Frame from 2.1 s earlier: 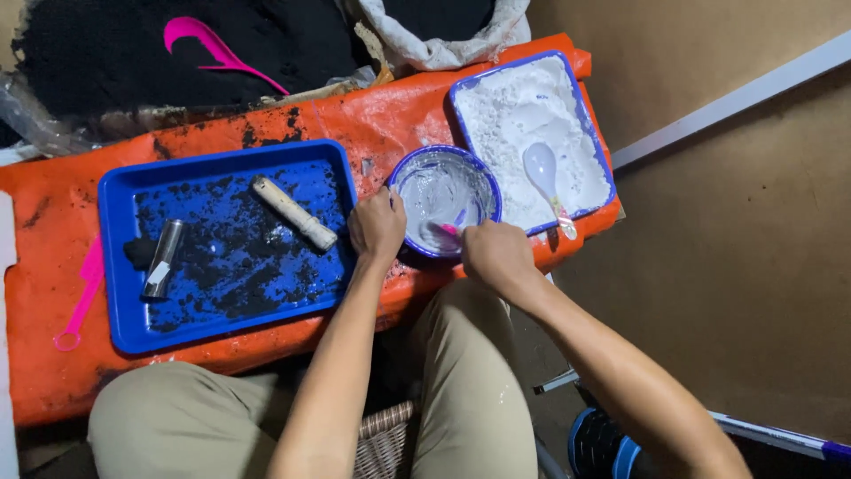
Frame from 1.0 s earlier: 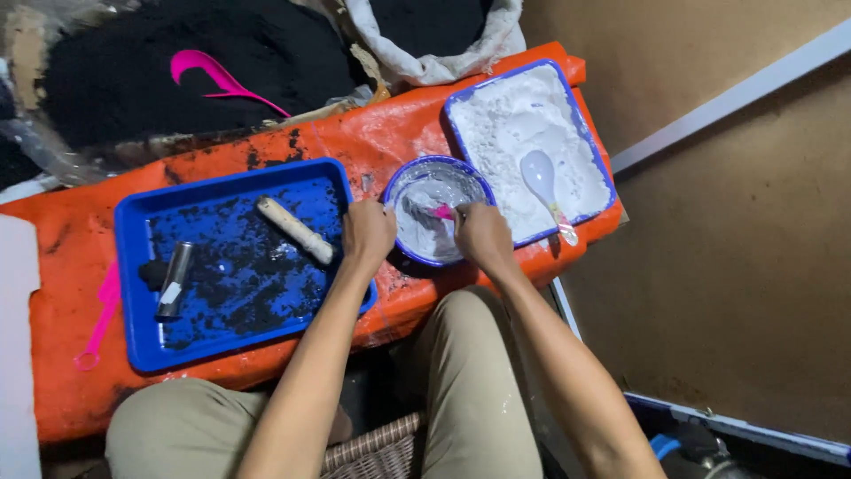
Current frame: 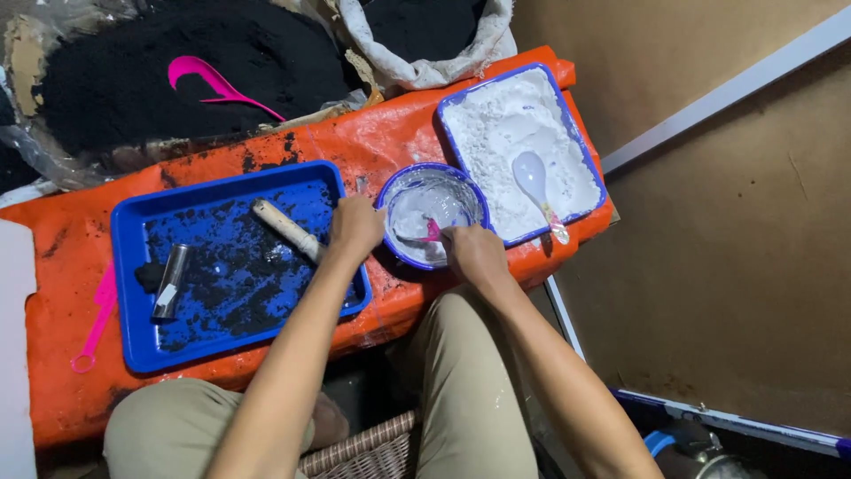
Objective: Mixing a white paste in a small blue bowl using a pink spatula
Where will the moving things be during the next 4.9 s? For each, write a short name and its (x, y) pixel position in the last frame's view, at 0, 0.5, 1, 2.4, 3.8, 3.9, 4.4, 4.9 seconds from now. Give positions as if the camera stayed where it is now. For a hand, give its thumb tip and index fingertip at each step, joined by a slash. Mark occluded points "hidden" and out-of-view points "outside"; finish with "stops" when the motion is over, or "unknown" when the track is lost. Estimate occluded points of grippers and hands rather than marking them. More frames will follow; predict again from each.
pink spatula: (433, 234) (438, 232) (436, 234) (428, 236) (444, 221) (457, 204) (438, 246) (443, 231)
left hand: (382, 213)/(370, 214) (351, 207)/(366, 179) (375, 197)/(378, 170) (380, 187)/(376, 199) (380, 203)/(381, 208) (378, 204)/(381, 210) (374, 199)/(375, 211) (378, 203)/(378, 203)
right hand: (447, 244)/(446, 249) (446, 235)/(448, 241) (448, 239)/(445, 237) (460, 261)/(441, 234) (472, 237)/(468, 236) (477, 228)/(481, 224) (463, 257)/(453, 249) (455, 253)/(456, 253)

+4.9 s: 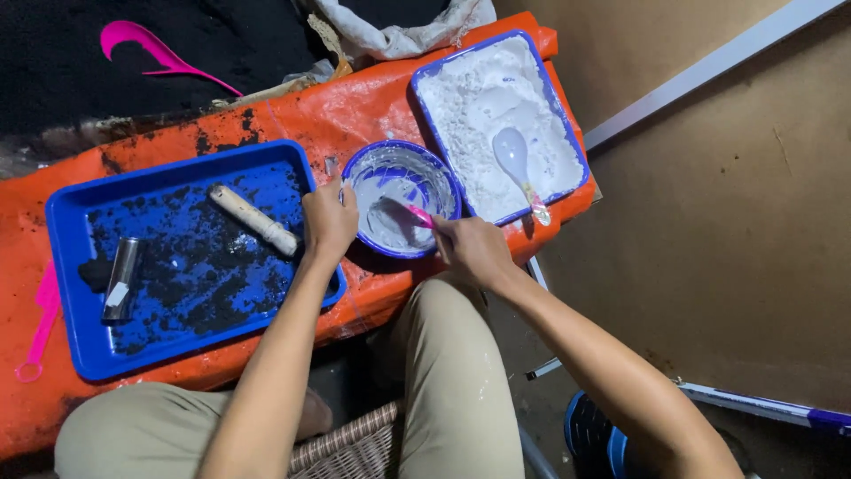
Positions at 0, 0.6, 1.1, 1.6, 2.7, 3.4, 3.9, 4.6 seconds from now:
pink spatula: (419, 214) (420, 197) (414, 211) (418, 232) (388, 188) (429, 189) (414, 218) (407, 216)
right hand: (432, 238)/(434, 237) (438, 221)/(426, 221) (426, 234)/(423, 229) (422, 253)/(424, 251) (409, 206)/(409, 196) (456, 203)/(459, 206) (422, 231)/(424, 231) (419, 234)/(417, 236)

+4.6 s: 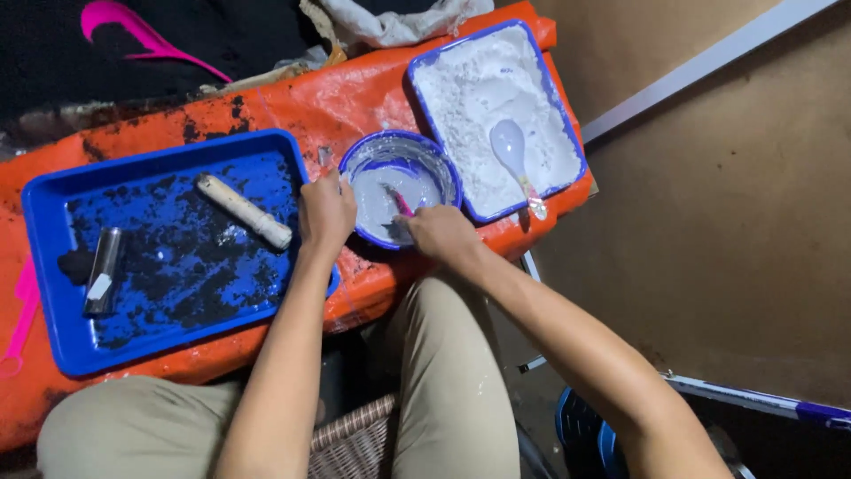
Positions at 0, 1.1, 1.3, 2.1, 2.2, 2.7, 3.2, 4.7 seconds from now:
pink spatula: (403, 208) (392, 186) (400, 219) (401, 207) (411, 215) (401, 159) (423, 214) (418, 200)
right hand: (416, 227)/(414, 229) (395, 190)/(395, 193) (405, 229)/(403, 231) (411, 229)/(400, 230) (418, 228)/(419, 232) (430, 166)/(433, 167) (430, 236)/(440, 236) (454, 208)/(448, 211)

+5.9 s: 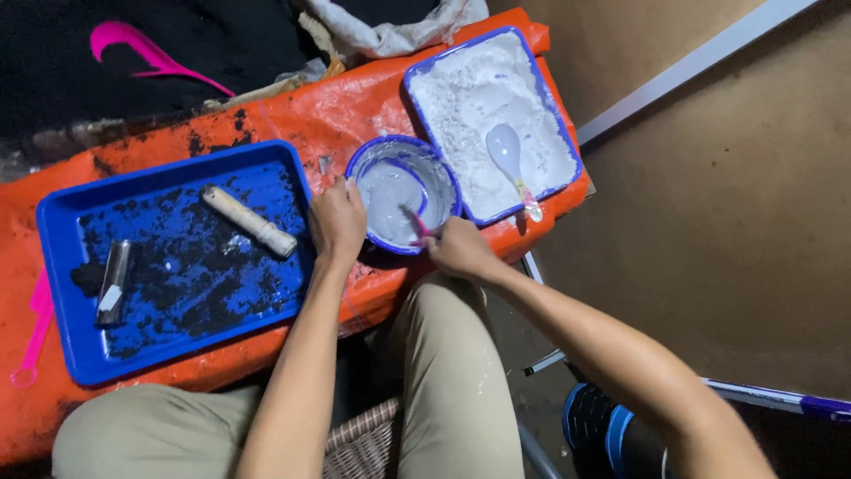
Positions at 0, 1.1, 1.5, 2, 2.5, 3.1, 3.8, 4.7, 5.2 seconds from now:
pink spatula: (420, 229) (416, 232) (416, 192) (433, 209) (440, 212) (423, 229) (422, 217) (422, 222) (439, 225)
left hand: (348, 181)/(351, 193) (340, 187)/(343, 202) (345, 183)/(346, 197) (341, 184)/(339, 195) stops
right hand: (426, 242)/(432, 243) (452, 233)/(433, 226) (440, 218)/(429, 214) (455, 226)/(446, 198) (449, 227)/(441, 197) (436, 239)/(435, 242) (441, 227)/(439, 235) (434, 237)/(423, 228) (405, 334)/(408, 336)

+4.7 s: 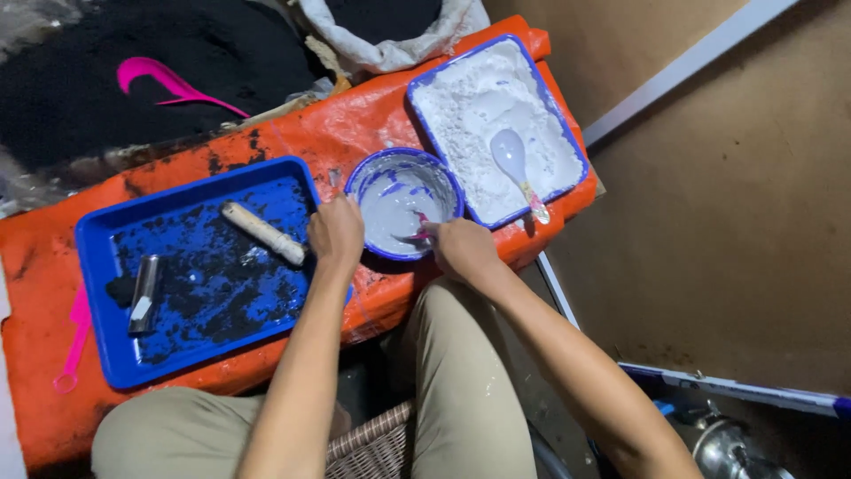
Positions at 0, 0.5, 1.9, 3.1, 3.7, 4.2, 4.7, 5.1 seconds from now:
pink spatula: (424, 229) (434, 230) (397, 224) (409, 209) (430, 187) (429, 236) (445, 215) (431, 231)
right hand: (438, 243)/(428, 235) (403, 335)/(407, 337) (423, 233)/(416, 224) (417, 215)/(424, 224) (451, 200)/(444, 190) (465, 230)/(450, 228) (456, 232)/(466, 238) (450, 241)/(450, 242)

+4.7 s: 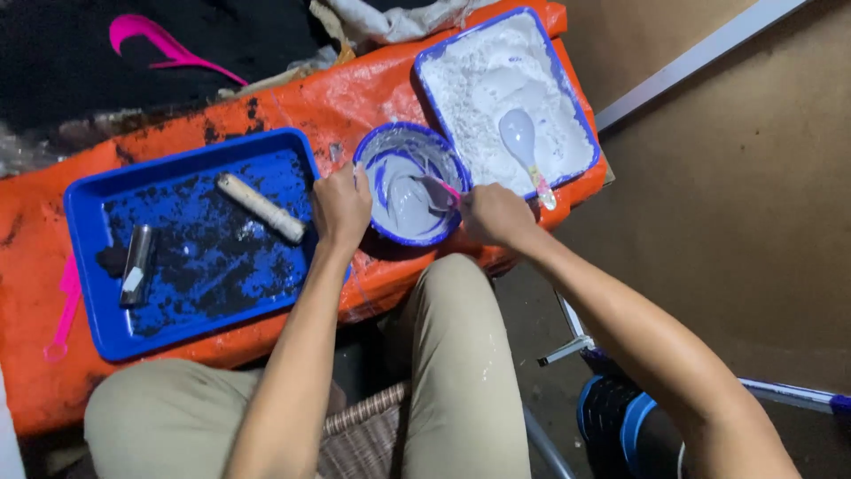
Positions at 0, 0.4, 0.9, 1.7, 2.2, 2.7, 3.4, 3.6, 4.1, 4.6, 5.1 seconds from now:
pink spatula: (449, 193) (434, 208) (451, 192) (420, 177) (390, 223) (432, 160) (398, 206) (415, 176) (415, 167) (393, 225) (383, 219)
left hand: (357, 165)/(357, 186) (354, 171)/(357, 185) (342, 179)/(340, 194) (338, 186)/(336, 196) (340, 186)/(336, 195) (341, 186)/(338, 195) (345, 184)/(341, 195) (344, 183)/(340, 195) (341, 182)/(340, 196) stops
right hand: (460, 211)/(470, 218) (454, 221)/(454, 221) (481, 199)/(486, 208) (463, 196)/(455, 189) (434, 234)/(409, 224) (454, 183)/(456, 185) (407, 208)/(407, 215) (423, 186)/(421, 183) (453, 184)/(433, 171) (429, 231)/(434, 237) (423, 229)/(390, 208)

